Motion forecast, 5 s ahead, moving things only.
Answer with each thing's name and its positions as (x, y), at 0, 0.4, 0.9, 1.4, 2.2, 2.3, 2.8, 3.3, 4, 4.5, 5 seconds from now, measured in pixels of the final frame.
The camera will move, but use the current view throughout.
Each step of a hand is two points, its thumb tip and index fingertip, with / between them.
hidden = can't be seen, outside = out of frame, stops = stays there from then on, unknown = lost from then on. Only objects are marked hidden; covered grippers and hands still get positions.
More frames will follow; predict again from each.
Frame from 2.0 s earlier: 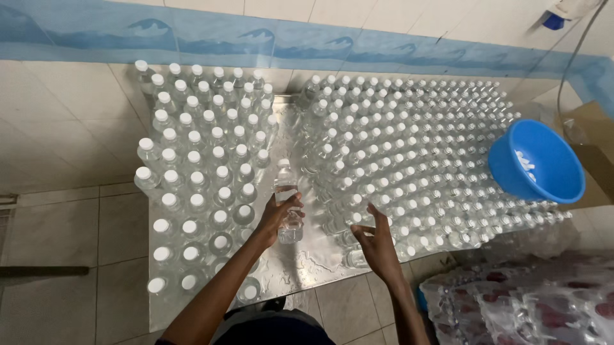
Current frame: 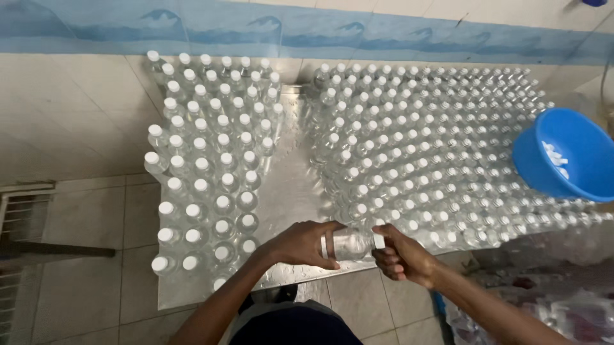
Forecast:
clear water bottle with white cap: (341, 244) (345, 280) (341, 279) (346, 246) hidden hidden hidden hidden hidden hidden hidden
clear water bottle with white cap: (248, 271) (248, 271) (248, 271) (248, 271) (248, 271) (248, 271) (284, 255) (284, 216) (297, 203) (320, 230) (320, 260)
left hand: (338, 269)/(346, 229) (335, 294)/(362, 280) (353, 272)/(363, 257) (338, 249)/(351, 236) (264, 303)/(268, 302) (242, 295)/(247, 294) (294, 275)/(268, 232) (286, 197)/(287, 198) (312, 221)/(305, 201) (320, 259)/(318, 227) (315, 286)/(332, 257)
right hand: (372, 225)/(387, 247) (385, 295)/(393, 270) (373, 282)/(388, 296) (371, 243)/(368, 237) (278, 283)/(274, 252) (254, 296)/(255, 256) (280, 271)/(299, 230) (323, 211)/(325, 201) (335, 200)/(332, 178) (342, 206)/(363, 225) (355, 257)/(365, 249)

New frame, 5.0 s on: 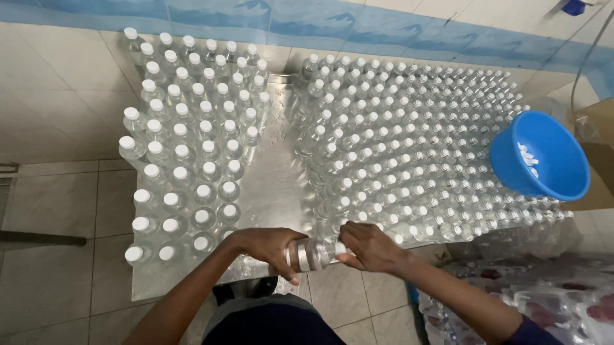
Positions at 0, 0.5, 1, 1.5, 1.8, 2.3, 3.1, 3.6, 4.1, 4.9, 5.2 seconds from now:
clear water bottle with white cap: (303, 256) (304, 266) (299, 270) (313, 263) (312, 249) (311, 173) hidden hidden hidden hidden hidden
clear water bottle with white cap: (261, 75) (261, 75) (261, 75) (261, 75) (261, 75) (261, 75) (299, 101) (278, 177) (219, 177) (247, 174) (228, 192)
left hand: (297, 281)/(315, 252) (301, 287)/(313, 279) (303, 274)/(311, 257) (315, 269)/(328, 249) (305, 264)/(308, 235) (277, 253)/(276, 231) (280, 203)/(275, 185) (297, 208)/(283, 180) (236, 167)/(224, 166) (269, 196)/(252, 177) (245, 186)/(236, 181)
right hand: (337, 253)/(347, 245) (346, 272)/(355, 252) (334, 252)/(345, 272) (344, 258)/(343, 259) (335, 251)/(343, 244) (312, 167)/(316, 157) (296, 94)/(296, 88) (288, 142)/(282, 141) (309, 177)/(301, 176) (294, 162)/(287, 146) (292, 179)/(288, 168)

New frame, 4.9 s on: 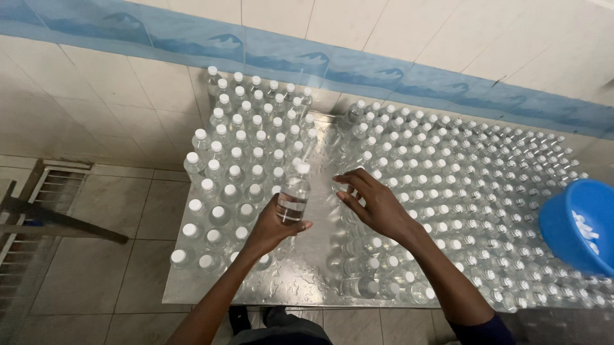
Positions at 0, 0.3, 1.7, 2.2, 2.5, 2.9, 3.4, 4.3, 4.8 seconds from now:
clear water bottle with white cap: (293, 199) (270, 214) (319, 255) (323, 241) (329, 224) (338, 218) (332, 206) (338, 113) hidden
left hand: (309, 223)/(295, 203) (288, 211)/(279, 205) (302, 286)/(332, 270) (324, 260)/(330, 231) (334, 227)/(351, 216) (323, 244)/(343, 215) (312, 219)/(333, 198) (253, 278)/(225, 252) (286, 257)/(274, 231)
right hand: (339, 195)/(334, 180) (335, 210)/(331, 199) (363, 275)/(364, 247) (364, 227)/(367, 240) (366, 239)/(375, 260) (378, 226)/(374, 229) (364, 198)/(368, 217) (337, 104)/(344, 99) (308, 145)/(306, 130)

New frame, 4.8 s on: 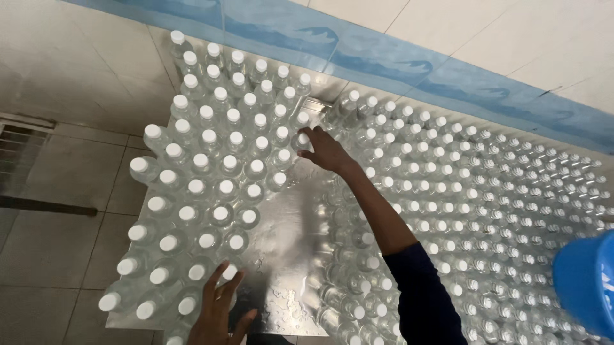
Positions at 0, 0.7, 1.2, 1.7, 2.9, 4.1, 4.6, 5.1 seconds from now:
clear water bottle with white cap: (300, 147) (291, 293) (214, 259) (215, 257) (216, 338) (286, 325) outside (309, 250)
left hand: (253, 310)/(242, 272) outside/(294, 253) (231, 260)/(223, 237) (232, 250)/(226, 230) outside/(249, 298) outside/(290, 309) outside (321, 250)/(332, 231)
right hand: (299, 154)/(300, 133) (303, 275)/(302, 253) (306, 272)/(304, 253) (302, 284)/(297, 273) outside/(265, 304) (324, 304)/outside (348, 333)/(353, 334) (354, 236)/(360, 254)

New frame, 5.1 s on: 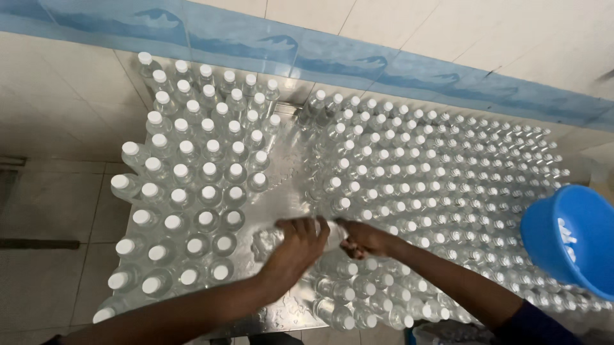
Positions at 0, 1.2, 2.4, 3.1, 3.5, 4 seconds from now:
clear water bottle with white cap: (272, 127) (268, 130) (216, 233) (240, 243) (228, 262) (236, 326)
left hand: (306, 236)/(313, 217) (225, 285)/(210, 251) (224, 236)/(226, 229) (253, 285)/(245, 247) (240, 318)/(239, 275) outside/(258, 313)
right hand: (336, 220)/(343, 236) (264, 139)/(262, 116) (282, 223)/(283, 193) (276, 233)/(270, 201) (280, 255)/(267, 223) (273, 343)/(290, 311)

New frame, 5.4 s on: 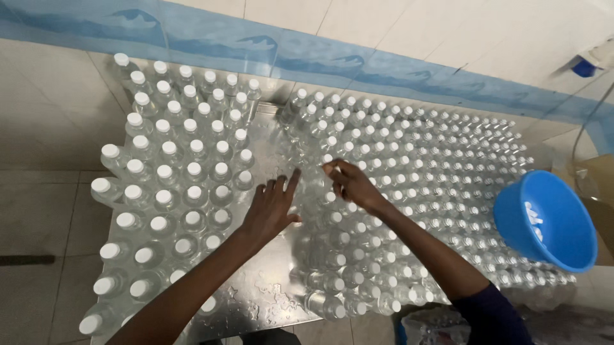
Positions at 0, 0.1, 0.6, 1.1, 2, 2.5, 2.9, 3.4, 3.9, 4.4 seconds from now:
clear water bottle with white cap: (299, 180) (300, 165) hidden hidden hidden hidden hidden hidden hidden hidden
clear water bottle with white cap: (244, 183) (244, 183) (244, 183) (251, 189) (198, 247) (205, 245) (220, 285) (224, 310) (231, 313) (231, 308)
left hand: (296, 220)/(295, 174) (289, 213)/(282, 158) (204, 268)/(180, 233) (235, 266)/(218, 229) (220, 243)/(217, 232) (225, 253)/(223, 235) (236, 317)/(245, 263) outside/(249, 291) outside/(249, 289) outside/(244, 297)
right hand: (326, 170)/(323, 172) (312, 153)/(314, 149) (289, 153)/(290, 138) (247, 198)/(250, 176) (269, 232)/(277, 206) (258, 246)/(259, 222) (253, 251)/(241, 225) (268, 278)/(280, 266) (283, 301)/(276, 265) (276, 295)/(279, 256)

